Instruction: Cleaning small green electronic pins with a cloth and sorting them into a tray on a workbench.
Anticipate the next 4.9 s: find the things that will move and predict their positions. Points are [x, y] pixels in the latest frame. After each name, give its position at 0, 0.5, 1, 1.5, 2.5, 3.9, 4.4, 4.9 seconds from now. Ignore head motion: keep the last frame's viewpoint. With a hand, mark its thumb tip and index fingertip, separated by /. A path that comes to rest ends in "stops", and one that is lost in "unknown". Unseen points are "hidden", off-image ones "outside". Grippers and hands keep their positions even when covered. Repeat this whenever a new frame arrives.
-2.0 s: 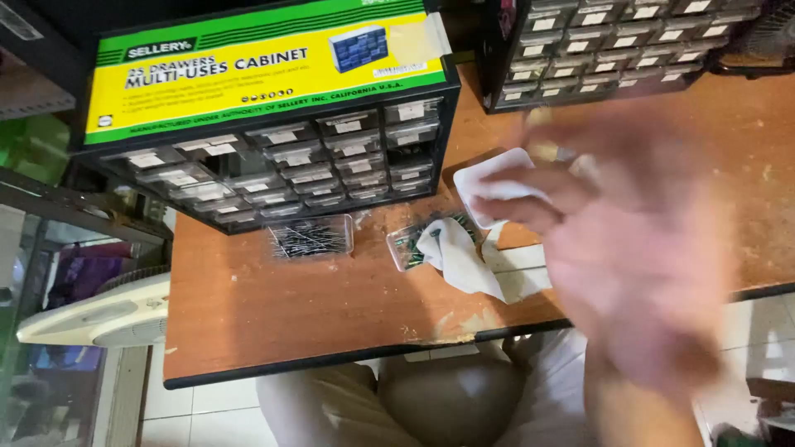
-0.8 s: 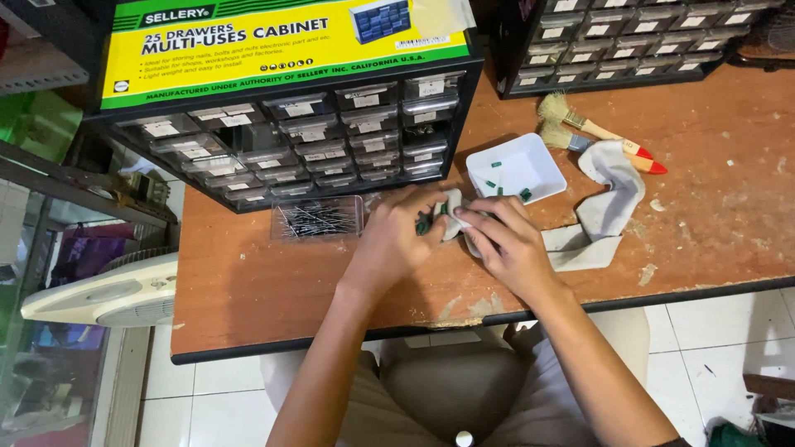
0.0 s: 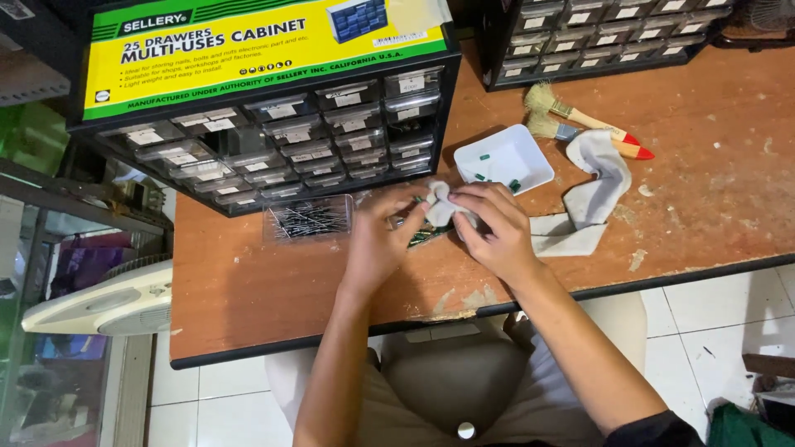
small light grey wiping cloth: [443, 207] [452, 214] [447, 204] [462, 212] [449, 226] [461, 223] [455, 221] [455, 220]
small green capacitor with wire leads: [421, 201] hidden hidden hidden [438, 207] [449, 220] [446, 214] [445, 214]
left hand: [430, 210]/[429, 193] [436, 216]/[438, 207] [430, 208]/[429, 199] [446, 214]/[446, 206] [445, 215]/[438, 197] [441, 219]/[417, 202] [446, 216]/[421, 198] [449, 219]/[449, 201]
right hand: [454, 205]/[450, 200] [447, 219]/[450, 213] [456, 211]/[453, 197] [477, 192]/[474, 186] [450, 217]/[449, 207] [465, 219]/[463, 209] [455, 225]/[454, 209] [458, 218]/[457, 202]

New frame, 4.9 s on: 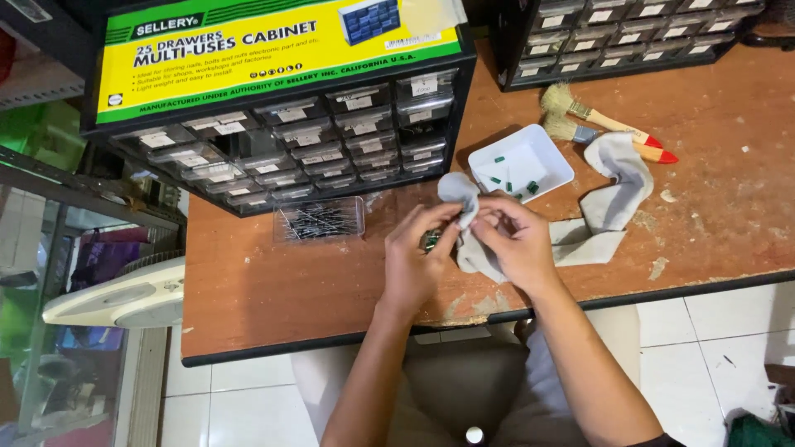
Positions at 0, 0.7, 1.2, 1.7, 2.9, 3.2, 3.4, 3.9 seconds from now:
small light grey wiping cloth: [467, 223] [470, 223] [458, 221] [472, 226] [475, 225] [471, 225] [472, 226] [492, 221]
small green capacitor with wire leads: [457, 217] [465, 228] [449, 219] [434, 210] [464, 217] [463, 219] [464, 218] hidden
left hand: [461, 222]/[461, 204] [459, 231]/[456, 220] [451, 229]/[444, 213] [436, 213]/[436, 201] [458, 223]/[447, 218] [458, 223]/[450, 216] [459, 222]/[451, 218] [445, 209]/[445, 211]
right hand: [471, 221]/[470, 204] [471, 227]/[476, 221] [459, 226]/[459, 216] [473, 216]/[478, 216] [477, 220]/[476, 212] [470, 222]/[469, 217] [471, 222]/[472, 215] [499, 210]/[500, 211]

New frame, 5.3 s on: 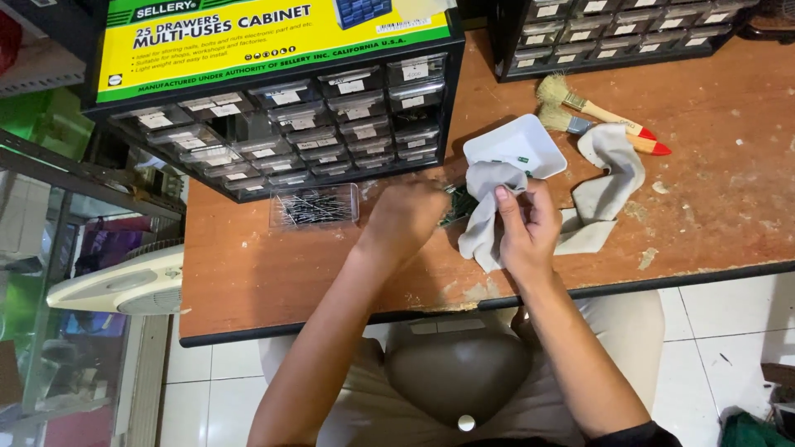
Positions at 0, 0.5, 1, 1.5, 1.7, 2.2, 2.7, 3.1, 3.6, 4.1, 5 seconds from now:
small light grey wiping cloth: [487, 206] [484, 204] [469, 210] [467, 211] [466, 221] [476, 220] [468, 213] [463, 219] [464, 217] [459, 216] [449, 221]
left hand: [434, 209]/[432, 218] [442, 186]/[447, 179] [464, 202]/[463, 191] [443, 206]/[443, 200] [446, 210]/[450, 205] [436, 205]/[438, 198] [439, 207]/[440, 204] [443, 208]/[444, 204] [443, 205]/[441, 201] [447, 210]/[446, 205] [449, 213]/[446, 203]
right hand: [503, 188]/[504, 189] [501, 191]/[503, 190] [466, 207]/[476, 204] [480, 204]/[481, 211] [480, 207]/[475, 215] [497, 196]/[489, 195] [481, 202]/[474, 202] [464, 215]/[466, 197] [470, 205]/[467, 196] [463, 210]/[463, 204] [451, 212]/[451, 208]

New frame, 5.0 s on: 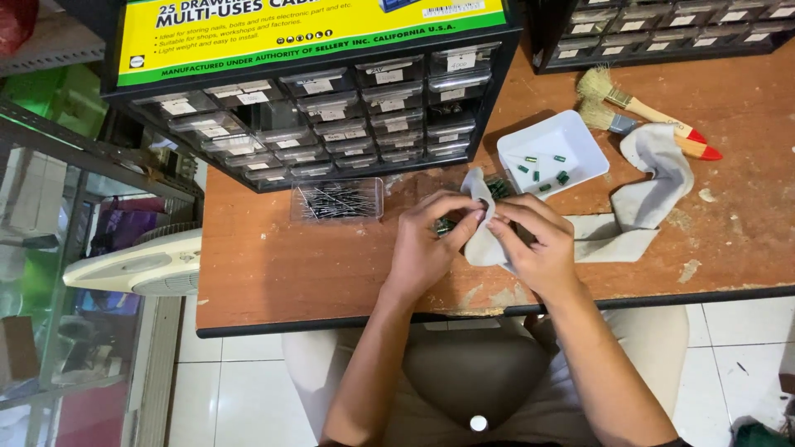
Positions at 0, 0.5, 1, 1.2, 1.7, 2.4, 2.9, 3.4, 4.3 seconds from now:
small light grey wiping cloth: [482, 223] [482, 224] [481, 218] [480, 218] [482, 221] [483, 224] [488, 230] [506, 219] [490, 227]
left hand: [484, 216]/[481, 205] [481, 217]/[481, 210] [480, 215]/[480, 207] [477, 212]/[477, 205] [480, 216]/[480, 210] [493, 231]/[488, 220] [491, 237]/[478, 226] [472, 216]/[471, 203] [489, 225]/[491, 210]
right hand: [485, 214]/[485, 210] [486, 214]/[491, 213] [492, 212]/[492, 214] [489, 212]/[487, 213] [486, 219]/[487, 215] [491, 221]/[492, 216] [494, 227]/[491, 223] [522, 202]/[522, 199] [488, 219]/[497, 225]

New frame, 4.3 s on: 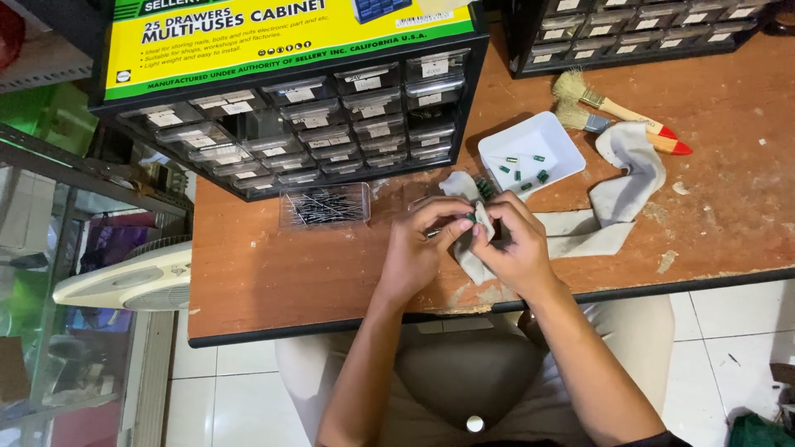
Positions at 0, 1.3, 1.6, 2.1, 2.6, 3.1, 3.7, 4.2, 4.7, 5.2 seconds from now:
small light grey wiping cloth: [473, 226] [487, 242] [490, 245] [514, 219] [510, 219] [504, 218] [483, 229] [481, 224] stops
small green capacitor with wire leads: [472, 216] [527, 142] [528, 150] stops
left hand: [471, 223]/[472, 209] [519, 149]/[526, 138] [496, 172]/[526, 150] [440, 220]/[443, 218] [433, 217]/[437, 222] [461, 206]/[459, 187] [472, 222]/[468, 206] [460, 217]/[465, 216] [461, 215]/[464, 212] [463, 212]/[465, 209]
right hand: [471, 218]/[480, 223] [489, 225]/[494, 230] [496, 219]/[500, 223] [541, 194]/[543, 197] [531, 195]/[531, 198] [522, 202]/[515, 199] [480, 218]/[478, 206] [482, 211]/[479, 205] [484, 222]/[485, 208] [481, 214]/[477, 205]

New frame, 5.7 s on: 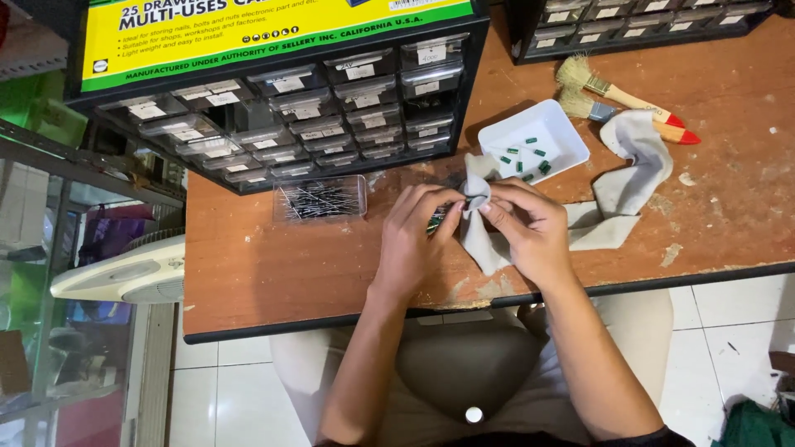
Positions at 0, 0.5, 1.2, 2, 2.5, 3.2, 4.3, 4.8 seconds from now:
small light grey wiping cloth: [479, 214] [480, 219] [480, 222] [486, 224] [485, 225] [481, 225] [481, 230] [486, 232]
small green capacitor with wire leads: [470, 202] [471, 205] [473, 209] [473, 217] [474, 215] [469, 212] [471, 215] [475, 225]
left hand: [460, 203]/[462, 199] [465, 209]/[466, 208] [462, 210]/[463, 209] [461, 217]/[461, 215] [464, 214]/[463, 212] [457, 210]/[459, 210] [464, 218]/[465, 210] [462, 225]/[457, 206]
right hand: [482, 204]/[477, 195] [487, 205]/[481, 203] [481, 209]/[476, 203] [486, 220]/[484, 220] [485, 225]/[482, 216] [479, 220]/[484, 215] [477, 219]/[478, 212] [483, 230]/[483, 219]

